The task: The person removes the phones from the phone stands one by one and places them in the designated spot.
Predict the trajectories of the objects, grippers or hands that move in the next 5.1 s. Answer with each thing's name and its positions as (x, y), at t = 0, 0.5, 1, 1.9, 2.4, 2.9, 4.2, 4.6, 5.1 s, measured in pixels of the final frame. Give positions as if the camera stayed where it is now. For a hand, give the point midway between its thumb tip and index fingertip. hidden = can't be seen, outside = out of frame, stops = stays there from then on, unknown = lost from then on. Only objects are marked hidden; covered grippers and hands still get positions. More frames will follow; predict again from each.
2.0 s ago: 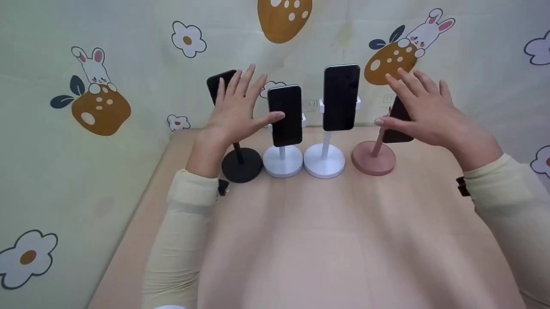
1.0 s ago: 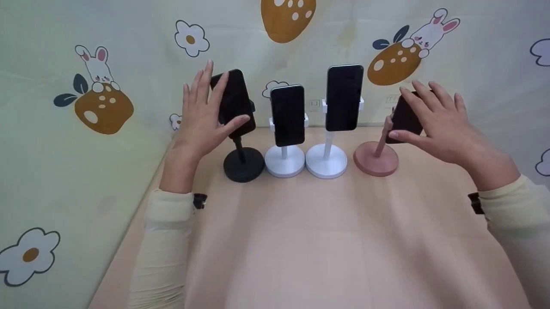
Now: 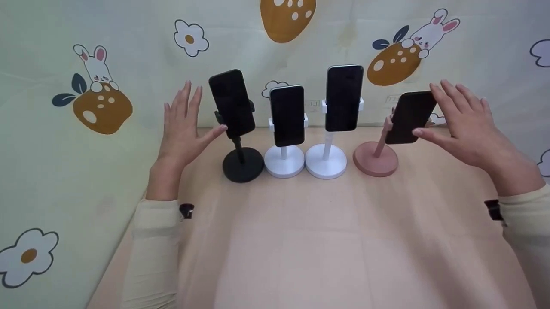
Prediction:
left hand: (211, 110) (208, 126) (211, 134) (221, 137) (228, 137) (230, 138) (234, 134) stops
right hand: (419, 110) (430, 117) (435, 126) (428, 146) (424, 156) (419, 161) (409, 171) unknown

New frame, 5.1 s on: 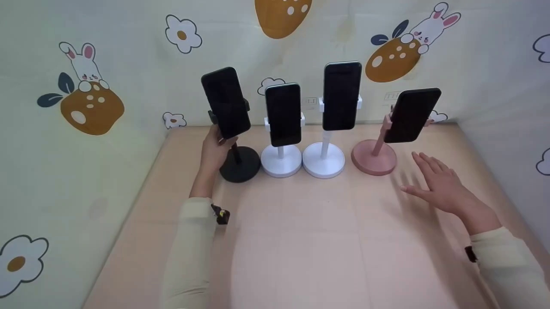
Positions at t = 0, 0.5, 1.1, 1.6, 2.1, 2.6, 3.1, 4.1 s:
black phone stand: (235, 148) (235, 148) (235, 148) (233, 149) (229, 155) (232, 162) (239, 168) (267, 176)
black smartphone: (226, 102) (226, 102) (225, 102) (227, 104) (226, 107) (227, 110) (238, 115) (276, 126)
left hand: (228, 130) (228, 130) (227, 131) (226, 132) (221, 140) (224, 147) (233, 152) (263, 163)

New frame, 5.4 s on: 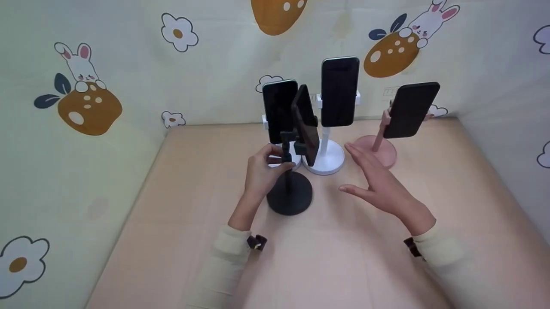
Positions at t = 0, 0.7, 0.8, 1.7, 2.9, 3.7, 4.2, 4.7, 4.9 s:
left hand: (286, 161) (287, 160) (287, 158) (298, 155) (301, 144) (300, 148) stops
right hand: (339, 170) (312, 151) (310, 151) (307, 145) (307, 146) (309, 146) (311, 149) stops

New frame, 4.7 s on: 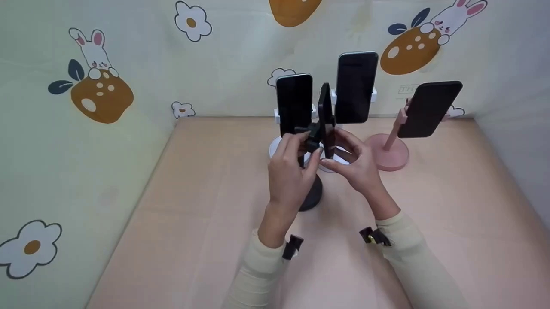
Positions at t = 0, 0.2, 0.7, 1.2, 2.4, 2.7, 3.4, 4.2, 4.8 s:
black smartphone: (327, 120) (326, 120) (326, 121) (327, 121) (328, 123) (327, 125) (330, 127) (335, 128) (338, 128)
left hand: (312, 145) (312, 145) (312, 145) (312, 145) (312, 146) (310, 147) (297, 149) (300, 156) (301, 157)
right hand: (325, 147) (324, 147) (325, 148) (325, 148) (326, 149) (326, 150) (330, 152) (332, 153) (337, 152)

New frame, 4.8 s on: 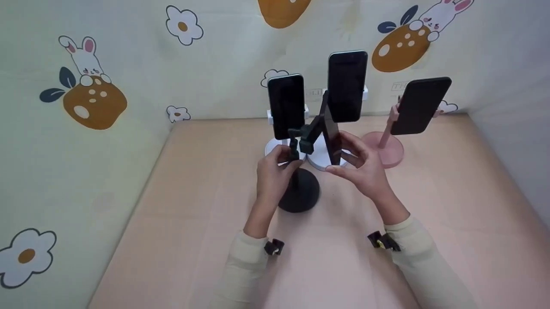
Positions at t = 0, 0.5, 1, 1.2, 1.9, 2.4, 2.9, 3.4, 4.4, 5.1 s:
black phone stand: (295, 166) (288, 169) (272, 168) (265, 166) (248, 163) (240, 160) (235, 157) (234, 154) (238, 149) (239, 148)
black smartphone: (331, 127) (338, 125) (354, 123) (360, 123) (381, 123) (392, 124) (398, 124) (406, 123) (425, 122) (436, 121)
left hand: (295, 158) (288, 159) (272, 157) (264, 156) (245, 150) (236, 148) (231, 143) (229, 139) (234, 134) (235, 132)
right hand: (330, 151) (338, 149) (351, 150) (358, 149) (376, 150) (386, 150) (391, 151) (398, 148) (413, 148) (422, 149)

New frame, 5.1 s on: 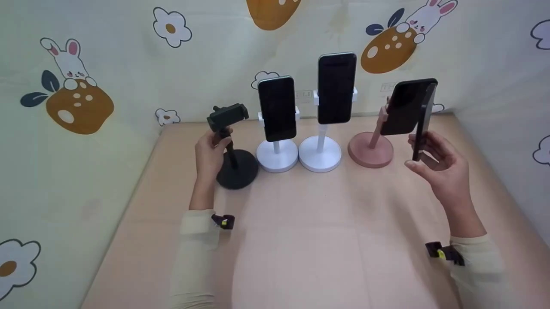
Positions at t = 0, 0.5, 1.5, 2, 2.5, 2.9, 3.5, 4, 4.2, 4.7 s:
black smartphone: (424, 121) (428, 122) (443, 122) (453, 120) (457, 121) (459, 122) (459, 124) (458, 125) (456, 126) (447, 128)
right hand: (411, 149) (414, 149) (427, 151) (436, 149) (439, 149) (444, 150) (445, 150) (445, 149) (445, 150) (439, 148)

